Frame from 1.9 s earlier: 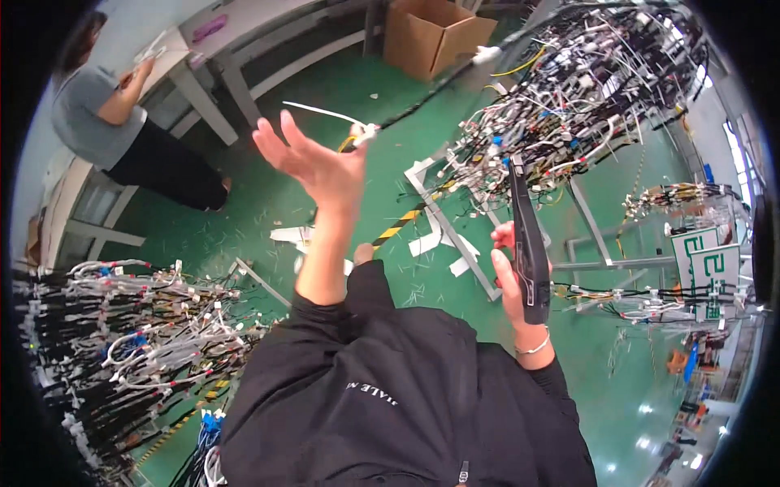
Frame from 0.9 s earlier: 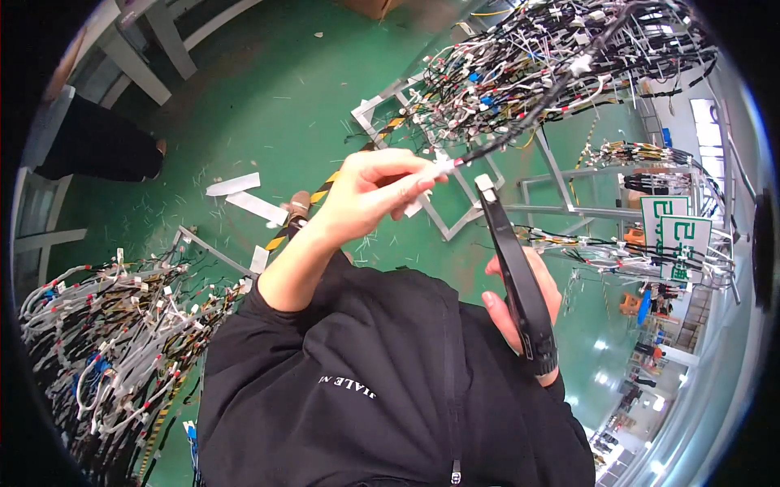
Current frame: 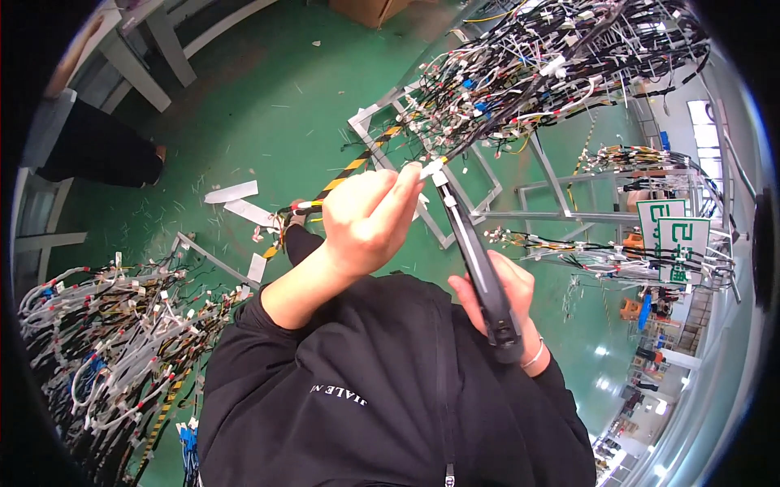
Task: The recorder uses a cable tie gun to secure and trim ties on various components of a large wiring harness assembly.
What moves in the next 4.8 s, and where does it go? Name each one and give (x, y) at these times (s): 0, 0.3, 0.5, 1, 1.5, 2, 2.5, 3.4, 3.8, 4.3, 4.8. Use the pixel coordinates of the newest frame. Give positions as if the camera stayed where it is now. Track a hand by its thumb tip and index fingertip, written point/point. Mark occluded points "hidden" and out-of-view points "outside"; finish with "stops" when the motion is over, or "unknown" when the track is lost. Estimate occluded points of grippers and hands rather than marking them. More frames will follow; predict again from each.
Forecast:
black and red cable tie gun: (480, 270) (529, 246) (581, 244) (682, 107) hidden (709, 98) (726, 140) (629, 6) hidden hidden hidden
black wiring harness with white ties: (536, 85) (483, 151) (539, 17) hidden hidden hidden hidden hidden hidden hidden hidden
left hand: (410, 184)/(414, 169) (335, 99)/(437, 140) outside/(598, 45) unknown
right hand: (453, 278)/(471, 266) (515, 245)/(544, 231) (569, 235)/(597, 231) (667, 69)/(688, 87) unknown

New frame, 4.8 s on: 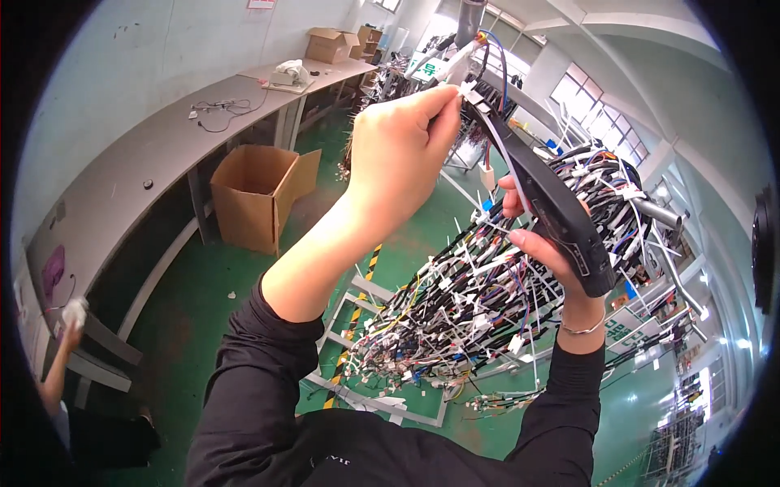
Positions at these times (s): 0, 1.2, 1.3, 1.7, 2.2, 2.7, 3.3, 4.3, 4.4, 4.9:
black and red cable tie gun: (546, 197) (529, 203) (529, 205) (464, 322) (444, 358) (445, 358) (483, 341) (403, 285) (401, 293) (403, 294)
black wiring harness with white ties: (469, 71) (450, 70) (449, 68) (364, 197) (369, 212) (376, 210) (380, 195) (338, 178) (337, 176) (343, 169)
left hand: (456, 108)/(453, 103) (460, 112)/(460, 96) (462, 112)/(461, 97) (361, 302)/(373, 282) (352, 325)/(345, 301) (346, 324)/(349, 296) (399, 345)/(396, 313) (279, 257)/(298, 245) (281, 256)/(300, 244) (292, 256)/(301, 240)
right hand: (513, 235)/(510, 182) (494, 219)/(510, 207) (493, 219)/(511, 207) (475, 317)/(468, 298) (427, 374)/(421, 347) (428, 370)/(425, 345) (463, 339)/(477, 318) (378, 307)/(375, 279) (376, 314)/(373, 285) (376, 311)/(385, 295)

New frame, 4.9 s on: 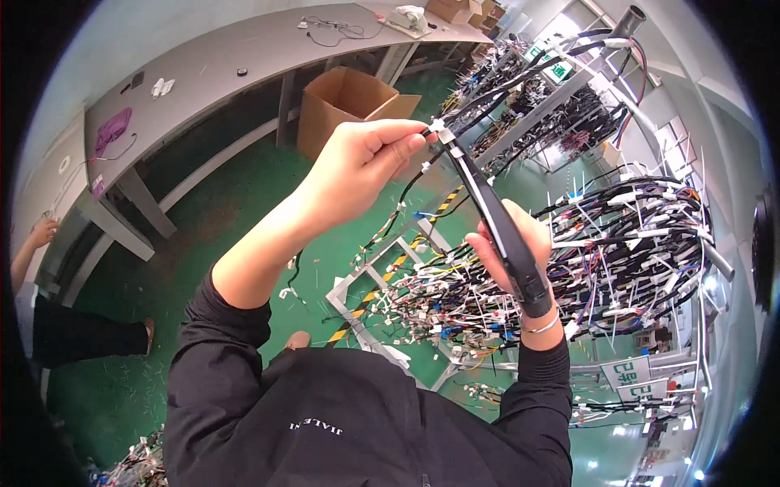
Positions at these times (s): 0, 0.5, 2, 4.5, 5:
black and red cable tie gun: (501, 226) (609, 205) (668, 409) (418, 301) (234, 359)
black wiring harness with white ties: (500, 88) (541, 90) (554, 106) stops
black wiring harness with white ties: hidden hidden (693, 216) (171, 159) (149, 184)
left hand: (420, 143)/(431, 135) (518, 124)/(519, 119) (688, 229)/(681, 219) unknown
right hand: (469, 233)/(484, 220) (567, 200)/(586, 170) (661, 378)/(676, 371) (397, 317)/(393, 305) (200, 396)/(192, 335)

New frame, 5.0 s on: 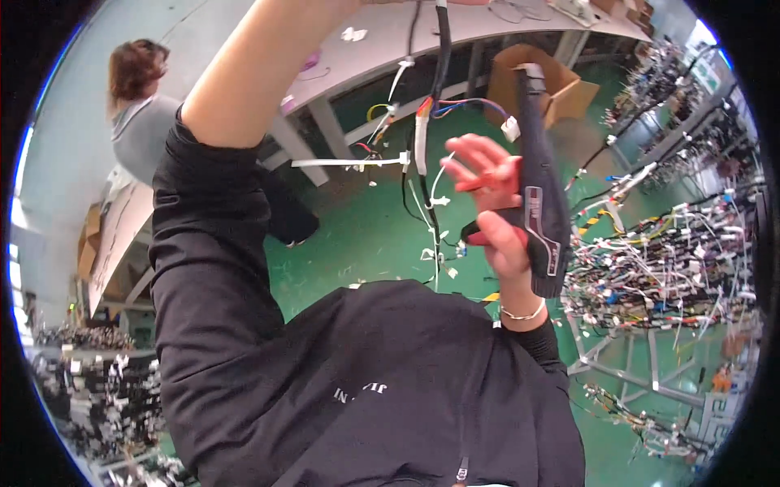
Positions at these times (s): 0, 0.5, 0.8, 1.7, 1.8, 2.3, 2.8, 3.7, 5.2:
black and red cable tie gun: (540, 189) (657, 115) (710, 112) hidden hidden (733, 162) (707, 136) (701, 130) (575, 159)
black wiring harness with white ties: (439, 61) (583, 93) (658, 92) hidden hidden hidden (688, 36) hidden (612, 41)
right hand: (485, 222)/(490, 169) (655, 138)/(627, 98) (719, 131)/(687, 96) unknown

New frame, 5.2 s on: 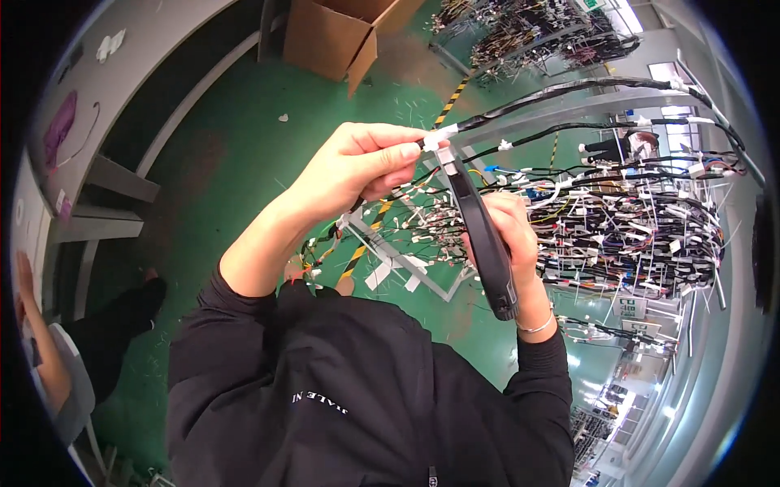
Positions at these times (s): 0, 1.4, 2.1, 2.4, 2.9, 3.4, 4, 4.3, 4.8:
black and red cable tie gun: (480, 234) (484, 245) (483, 274) (461, 301) (416, 346) (414, 361) (520, 313) (680, 228) (698, 252)
black wiring harness with white ties: (597, 83) (624, 70) (656, 200) (599, 260) (540, 408) (544, 434) (741, 232) (688, 101) (716, 136)
left hand: (417, 148)/(439, 143) (435, 161)/(449, 131) (382, 243)/(390, 227) (348, 263)/(351, 245) (342, 340)/(344, 315) (342, 341)/(341, 326) (322, 259)/(322, 245) (354, 182)/(357, 170) (514, 150)/(536, 135)
right hand: (468, 234)/(478, 209) (471, 242)/(489, 215) (497, 271)/(502, 254) (466, 297)/(464, 284) (407, 345)/(405, 335) (408, 361)/(408, 357) (514, 294)/(536, 291) (672, 211)/(683, 201) (689, 243)/(698, 223)

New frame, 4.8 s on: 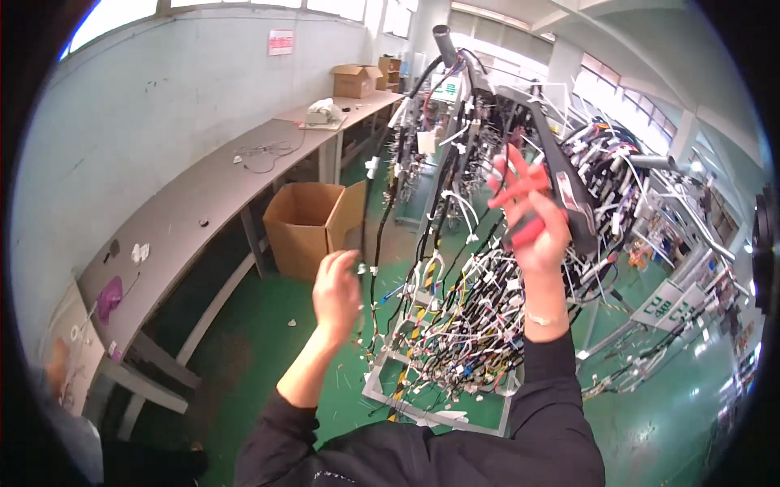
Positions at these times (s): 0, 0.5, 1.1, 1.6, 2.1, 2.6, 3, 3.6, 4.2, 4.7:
black and red cable tie gun: (561, 183) (471, 261) (472, 232) (523, 146) (530, 139) (532, 149) (530, 160) (531, 147) (492, 246) (419, 297)
black wiring harness with white ties: (412, 97) (410, 120) (439, 107) (457, 88) (448, 81) (456, 83) (456, 91) (445, 96) (401, 137) (372, 170)
left hand: (346, 275)/(351, 255) (416, 108)/(408, 110) (468, 149)/(437, 118) (453, 97)/(446, 86) (431, 79)/(432, 69) (446, 89)/(446, 78) (445, 91)/(444, 84) (453, 77)/(447, 85) (405, 174)/(404, 170) (319, 257)/(328, 247)
right hand: (533, 192)/(525, 165) (459, 247)/(468, 219) (468, 231)/(479, 201) (490, 162)/(487, 135) (506, 161)/(497, 127) (504, 171)/(499, 141) (497, 168)/(505, 162) (492, 166)/(490, 151) (506, 229)/(505, 206) (425, 297)/(413, 278)

